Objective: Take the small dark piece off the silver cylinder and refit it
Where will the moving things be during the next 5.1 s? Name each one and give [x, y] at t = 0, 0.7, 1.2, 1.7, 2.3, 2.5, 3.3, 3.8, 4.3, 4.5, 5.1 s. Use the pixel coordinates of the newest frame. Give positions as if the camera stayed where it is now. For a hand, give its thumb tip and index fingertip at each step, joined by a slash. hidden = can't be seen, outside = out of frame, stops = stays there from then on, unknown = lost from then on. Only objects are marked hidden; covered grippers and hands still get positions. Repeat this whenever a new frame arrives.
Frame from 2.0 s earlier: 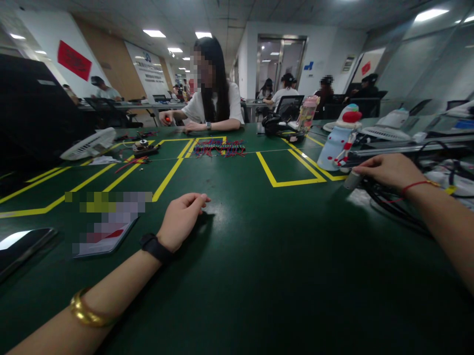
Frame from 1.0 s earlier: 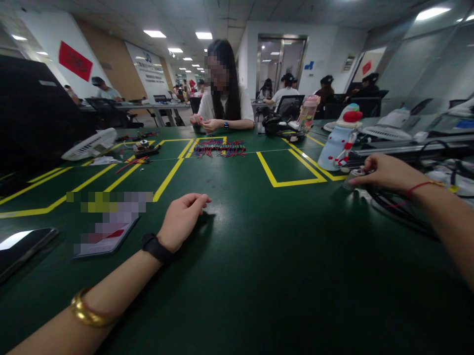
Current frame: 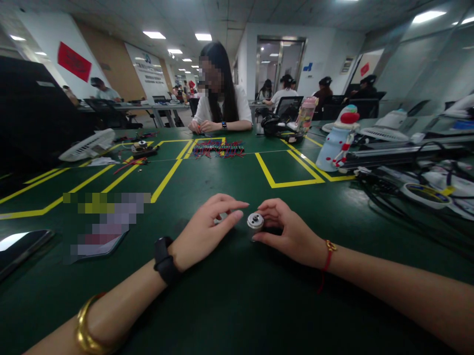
silver metal cylinder: [255, 224] [257, 223] [330, 172] [343, 181] stops
small dark ring-shaped piece: [256, 218] [249, 232] [247, 234] [247, 234] hidden hidden hidden hidden hidden hidden hidden
left hand: [240, 211]/[249, 206] [251, 232]/[248, 234] [204, 195]/[207, 200] [208, 197]/[210, 203] [207, 197]/[210, 204] [207, 197]/[210, 204] [213, 206]/[217, 205] stops
right hand: [258, 240]/[258, 211] [259, 237]/[254, 213] [320, 178]/[331, 166] [275, 212]/[269, 189] [344, 164]/[346, 167] [350, 169]/[352, 172] [344, 167]/[350, 169] [348, 169]/[350, 167] [351, 168]/[351, 168] [347, 171]/[349, 168] [343, 184]/[351, 173]

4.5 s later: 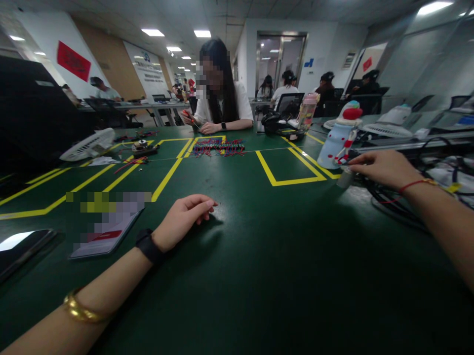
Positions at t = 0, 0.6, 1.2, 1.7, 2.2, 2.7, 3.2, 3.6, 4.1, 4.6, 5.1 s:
silver metal cylinder: [345, 178] [344, 178] [291, 186] [255, 222] [259, 221] [336, 171] [355, 179] stops
left hand: [214, 202]/[218, 205] [214, 202]/[218, 205] [216, 202]/[219, 205] [252, 216]/[258, 207] [251, 229]/[251, 226] [204, 194]/[204, 195] stops
right hand: [349, 169]/[352, 166] [346, 181]/[354, 170] [297, 193]/[298, 176] [260, 240]/[258, 207] [260, 236]/[254, 214] [327, 176]/[338, 165] [266, 224]/[258, 205] [313, 172]/[313, 175] [361, 170]/[362, 170] [364, 170]/[359, 165] [349, 178]/[358, 170]

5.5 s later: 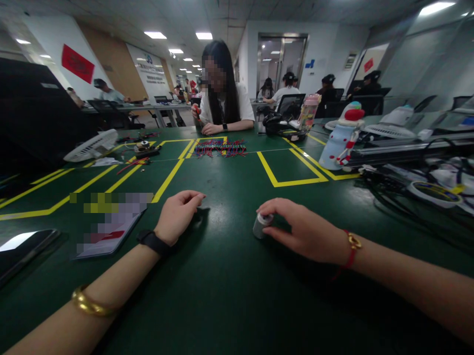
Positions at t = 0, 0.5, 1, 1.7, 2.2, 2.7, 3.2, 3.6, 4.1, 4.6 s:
silver metal cylinder: [261, 226] [257, 225] [258, 224] [341, 176] [354, 183] stops
small dark ring-shaped piece: hidden [258, 216] [249, 227] [250, 233] [250, 233] hidden hidden hidden hidden hidden
left hand: [205, 197]/[205, 197] [260, 222]/[265, 215] [249, 224]/[251, 225] [207, 196]/[208, 194] [211, 197]/[210, 198] stops
right hand: [268, 231]/[259, 217] [261, 240]/[259, 209] [263, 239]/[254, 213] [332, 182]/[341, 173] [258, 240]/[251, 223] [350, 169]/[355, 168] [359, 173]/[364, 173] [355, 173]/[366, 175] [358, 174]/[366, 174] [345, 180]/[358, 172]

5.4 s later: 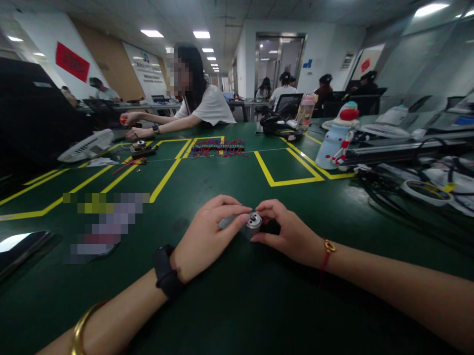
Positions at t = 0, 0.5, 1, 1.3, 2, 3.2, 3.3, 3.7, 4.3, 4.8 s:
silver metal cylinder: [253, 224] [257, 222] [293, 193] [345, 180] [349, 181] [349, 181] [349, 181] [349, 181] [331, 173] [253, 225]
small dark ring-shaped piece: [253, 215] [246, 229] [246, 233] stops
left hand: [246, 216]/[253, 212] [247, 226]/[248, 228] [221, 207]/[224, 209] [209, 199]/[211, 204] [210, 200]/[213, 206] [209, 200]/[212, 206] [209, 200]/[212, 205] [210, 200]/[213, 206] [210, 199]/[213, 205] [216, 201]/[219, 204]
right hand: [257, 242]/[257, 213] [260, 235]/[257, 214] [287, 198]/[293, 183] [338, 180]/[349, 171] [269, 211]/[265, 211] [348, 171]/[357, 171] [348, 171]/[358, 172] [351, 173]/[356, 172] [327, 173]/[338, 164] [255, 243]/[247, 211]

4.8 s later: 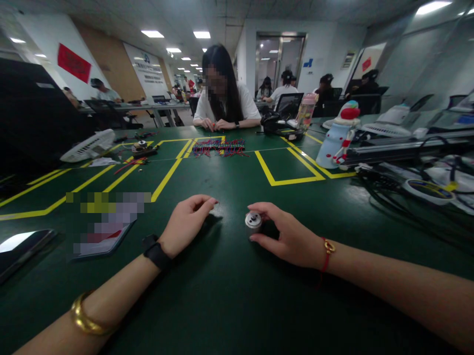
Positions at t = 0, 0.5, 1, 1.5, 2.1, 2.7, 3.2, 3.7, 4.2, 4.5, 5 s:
silver metal cylinder: [253, 223] [255, 225] [258, 221] [328, 176] [352, 182] [352, 182] [352, 182] [352, 182] [309, 198] [266, 213] [254, 224]
small dark ring-shaped piece: [253, 216] [252, 224] [251, 231] [249, 232] [249, 232] hidden hidden hidden hidden hidden hidden
left hand: [217, 199]/[220, 203] [251, 210]/[254, 212] [252, 232]/[254, 230] [210, 197]/[213, 196] [213, 201]/[216, 199] [212, 201]/[215, 200] [213, 202]/[215, 200] [212, 202]/[216, 200] [213, 202]/[216, 200] [214, 202]/[217, 200] [253, 214]/[257, 215]
right hand: [256, 241]/[247, 209] [257, 239]/[251, 208] [259, 235]/[253, 211] [319, 180]/[329, 171] [267, 224]/[258, 214] [350, 170]/[353, 171] [355, 168]/[359, 169] [352, 173]/[361, 172] unknown

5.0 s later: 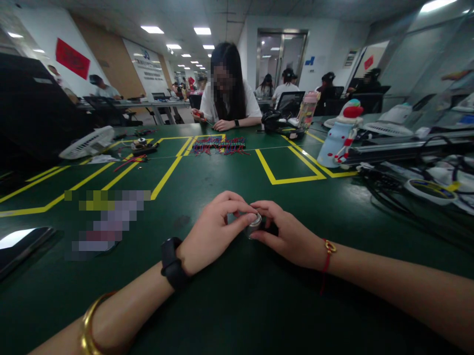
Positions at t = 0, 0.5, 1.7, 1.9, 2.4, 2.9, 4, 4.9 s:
silver metal cylinder: [255, 223] [258, 220] [357, 180] [357, 180] [357, 180] [357, 180] [255, 220] [258, 219]
small dark ring-shaped piece: hidden [251, 229] hidden hidden hidden hidden [256, 211] [249, 228]
left hand: [254, 213]/[258, 214] [252, 229]/[251, 229] [214, 199]/[215, 205] [213, 199]/[215, 205] [213, 199]/[214, 205] [213, 200]/[215, 205] [216, 199]/[218, 203] [248, 228]/[250, 223]
right hand: [255, 239]/[251, 207] [257, 233]/[254, 211] [258, 234]/[242, 228] [284, 200]/[278, 201] [361, 168]/[365, 170] [359, 168]/[365, 170] [258, 231]/[251, 209] [261, 231]/[256, 208]

